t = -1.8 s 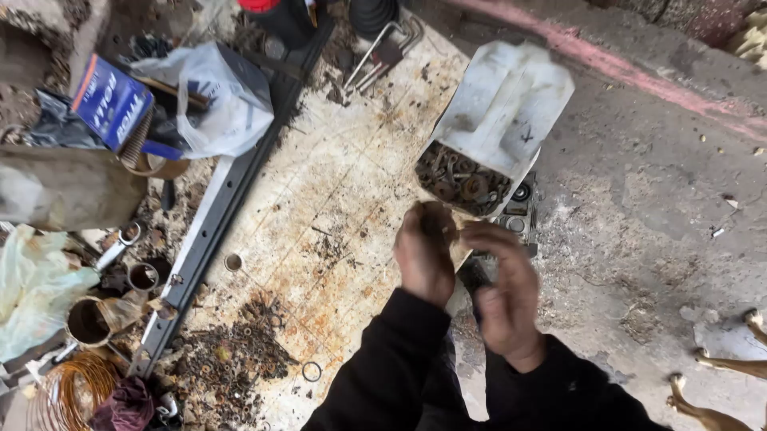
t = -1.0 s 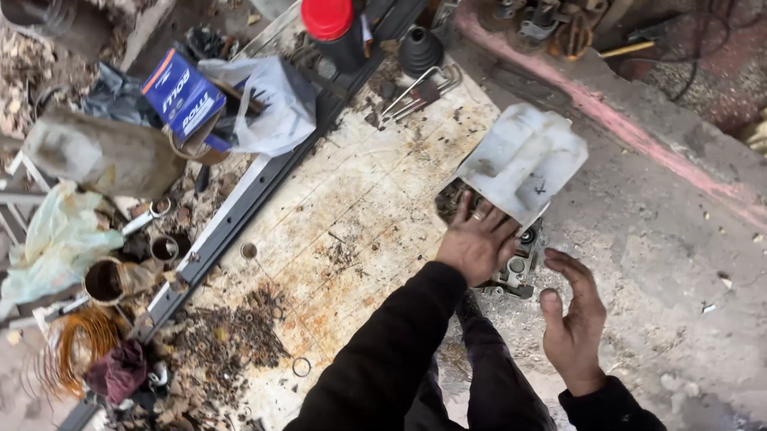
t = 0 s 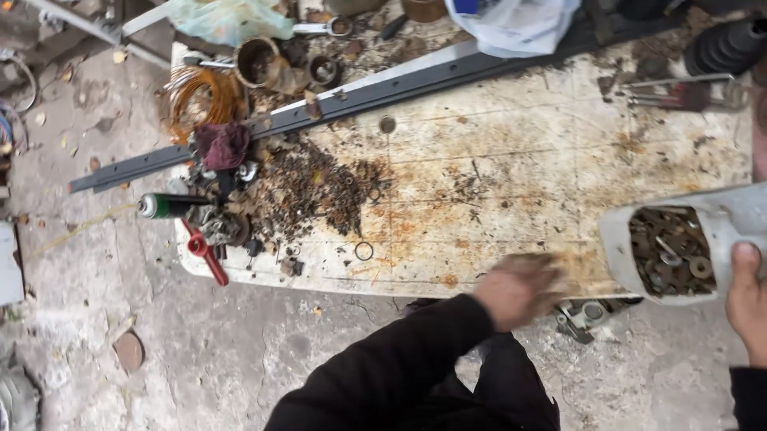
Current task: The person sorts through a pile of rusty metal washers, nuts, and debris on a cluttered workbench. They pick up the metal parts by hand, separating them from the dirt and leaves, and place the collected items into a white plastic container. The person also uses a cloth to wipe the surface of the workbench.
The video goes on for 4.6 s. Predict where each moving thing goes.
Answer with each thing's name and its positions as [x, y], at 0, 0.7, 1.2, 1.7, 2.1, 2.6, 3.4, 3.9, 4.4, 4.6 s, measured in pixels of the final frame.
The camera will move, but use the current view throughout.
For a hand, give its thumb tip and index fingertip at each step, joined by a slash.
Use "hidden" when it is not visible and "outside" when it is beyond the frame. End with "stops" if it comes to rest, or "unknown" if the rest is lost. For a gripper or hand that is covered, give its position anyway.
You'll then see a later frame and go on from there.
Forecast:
white plastic container: [693, 245] [672, 258] stops
thin black ring: [363, 251] [363, 251] [363, 251] [363, 251] [363, 251] [329, 278] hidden hidden hidden hidden
handful of rusty washers, nuts and bolts: hidden hidden hidden hidden hidden hidden hidden [367, 229] [365, 231] [336, 234]
left hand: [557, 299]/[560, 270] [367, 182]/[373, 165] [302, 188]/[305, 181] [267, 310]/[272, 291] [349, 248]/[348, 250] [333, 277]/[327, 278] [286, 269]/[277, 260] [280, 311]/[279, 303] [283, 233]/[279, 235] [282, 237]/[280, 238]
right hand: [736, 261]/[724, 258] [459, 311]/[467, 297] [385, 276]/[395, 266] [368, 185]/[372, 163] [381, 182]/[389, 175] [383, 190]/[391, 182] [345, 263]/[352, 255] [357, 234]/[364, 232] [353, 235]/[358, 233] [329, 233]/[332, 226]

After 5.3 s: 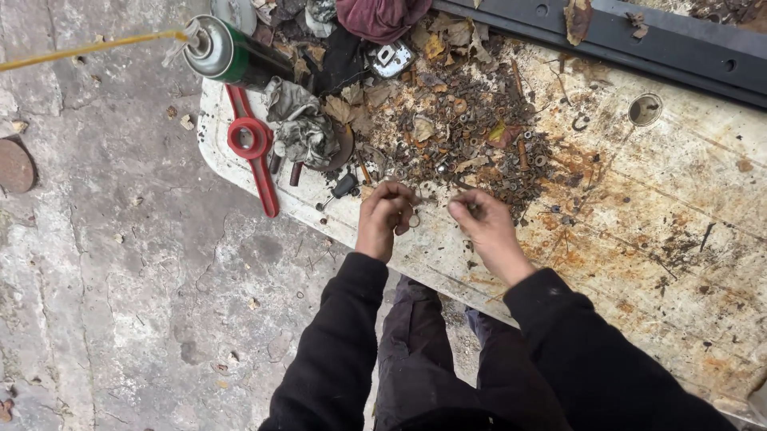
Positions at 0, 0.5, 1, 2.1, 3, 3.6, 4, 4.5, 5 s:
handful of rusty washers, nuts and bolts: [472, 211] [491, 226] [457, 172] [452, 161] [382, 132] [326, 109] [411, 161] [510, 222] [525, 228]
left hand: [417, 194]/[419, 189] [445, 179]/[429, 180] [414, 186]/[420, 185] [413, 134]/[400, 141] [385, 173]/[404, 175] [357, 212]/[371, 221] [456, 222]/[445, 218] [420, 92]/[419, 82] [401, 100]/[395, 79]
right hand: [452, 210]/[454, 210] [486, 207]/[480, 224] [445, 176]/[454, 163] [443, 165]/[451, 153] [393, 96]/[407, 64] [311, 118]/[314, 113] [448, 180]/[415, 187] [528, 193]/[503, 192] [542, 198]/[507, 194]

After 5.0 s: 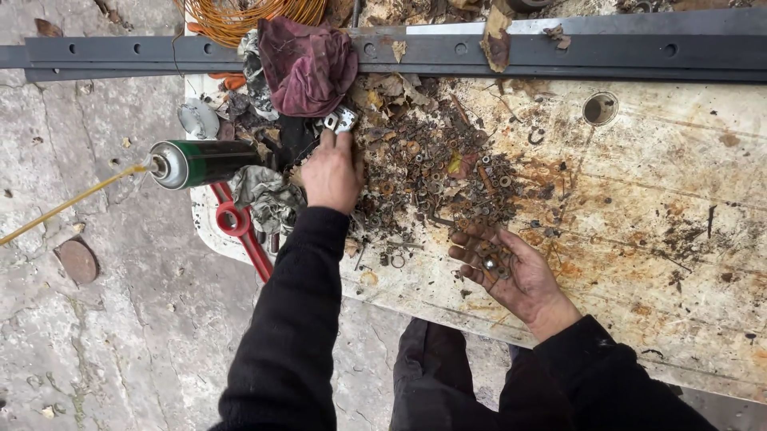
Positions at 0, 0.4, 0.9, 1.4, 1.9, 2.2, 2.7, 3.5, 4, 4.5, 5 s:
handful of rusty washers, nuts and bolts: [493, 260] [457, 222] [490, 210] [530, 254] [527, 221] [530, 232] [534, 251] [555, 228] [549, 245] [556, 276] [563, 294]
left hand: [354, 159]/[343, 142] [424, 165]/[415, 158] [467, 175]/[460, 166] [477, 143]/[471, 138] [481, 212]/[479, 210] [439, 180]/[444, 177] [443, 115]/[447, 107] [466, 137]/[470, 130] [493, 200]/[489, 193] [523, 263]/[514, 261] [542, 282]/[524, 278]
right hand: [503, 227]/[469, 229] [456, 194]/[441, 202] [500, 170]/[481, 178] [533, 219]/[520, 240] [510, 210]/[507, 214] [509, 219]/[501, 218] [538, 218]/[525, 229] [565, 198]/[540, 200] [564, 213]/[541, 225] [569, 241]/[556, 266] [576, 262]/[549, 273]

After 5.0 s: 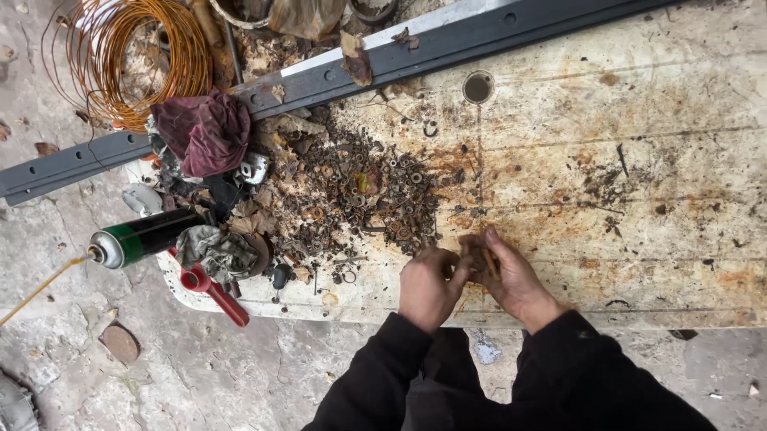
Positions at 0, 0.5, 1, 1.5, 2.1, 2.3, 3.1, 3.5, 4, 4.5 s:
handful of rusty washers, nuts and bolts: [485, 263] [490, 264] [456, 198] [440, 191] [480, 273] hidden hidden hidden [447, 276] [444, 269]
left hand: [466, 257]/[452, 257] [420, 179]/[407, 180] [410, 187]/[409, 177] [403, 184]/[406, 175] [416, 181]/[418, 169] [375, 210]/[381, 202] [373, 272]/[380, 272] [384, 227]/[377, 232] [378, 248]/[382, 247] [344, 260]/[358, 270]
right hand: [489, 230]/[469, 247] [493, 232]/[476, 260] [439, 204]/[441, 194] [428, 196]/[433, 190] [473, 259]/[466, 263] [454, 258]/[448, 272] [419, 251]/[427, 246] [416, 246]/[422, 240] [437, 255]/[429, 272] [408, 227]/[421, 216]

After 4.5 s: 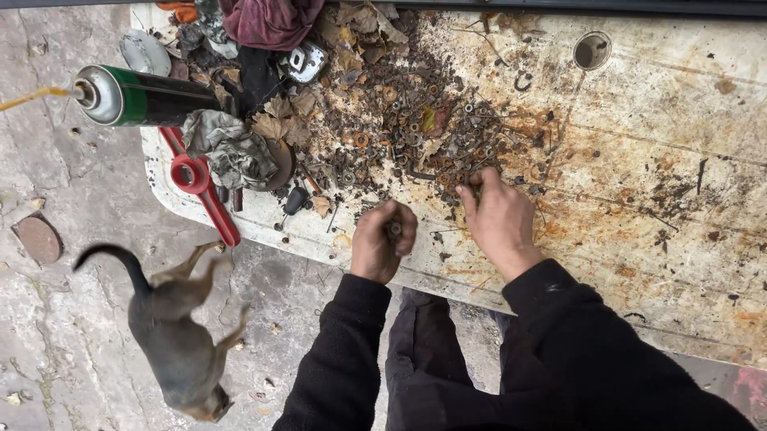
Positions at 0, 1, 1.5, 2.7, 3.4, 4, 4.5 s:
handful of rusty washers, nuts and bolts: [502, 243] [497, 228] [536, 233] [421, 181] [436, 210] [450, 239] [432, 213]
left hand: [397, 204]/[408, 219] [426, 181]/[422, 173] [426, 208]/[430, 205] [362, 166]/[360, 163] [349, 164]/[347, 160] [363, 180]/[372, 172] [354, 201]/[357, 195]
right hand: [465, 189]/[481, 182] [488, 212]/[484, 218] [529, 207]/[514, 211] [409, 183]/[417, 173] [395, 156]/[398, 144] [440, 221]/[432, 235] [413, 217]/[414, 218]

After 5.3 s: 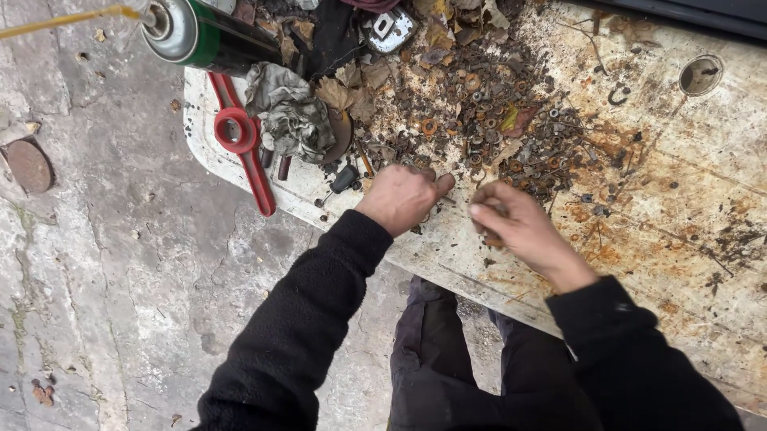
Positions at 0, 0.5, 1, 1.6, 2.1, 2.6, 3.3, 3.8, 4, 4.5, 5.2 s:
handful of rusty washers, nuts and bolts: [493, 218] [527, 284] [501, 269] [522, 271] [512, 272] [490, 269] [528, 276] [532, 272] [520, 258] [526, 270] [525, 246]
left hand: [425, 187]/[440, 177] [420, 192]/[440, 178] [483, 294]/[486, 283] [444, 213]/[451, 201] [402, 190]/[394, 189] [413, 237]/[413, 229] [432, 129]/[424, 124] [443, 179]/[445, 173] [514, 240]/[517, 225] [442, 128]/[430, 139] [497, 226]/[492, 236]
right hand: [473, 209]/[475, 212] [518, 262]/[502, 273] [495, 245]/[479, 256] [523, 237]/[509, 252] [514, 240]/[496, 254] [494, 237]/[472, 248] [531, 240]/[519, 261] [538, 238]/[521, 253] [522, 222]/[504, 228] [530, 236]/[512, 249] [534, 210]/[507, 216]

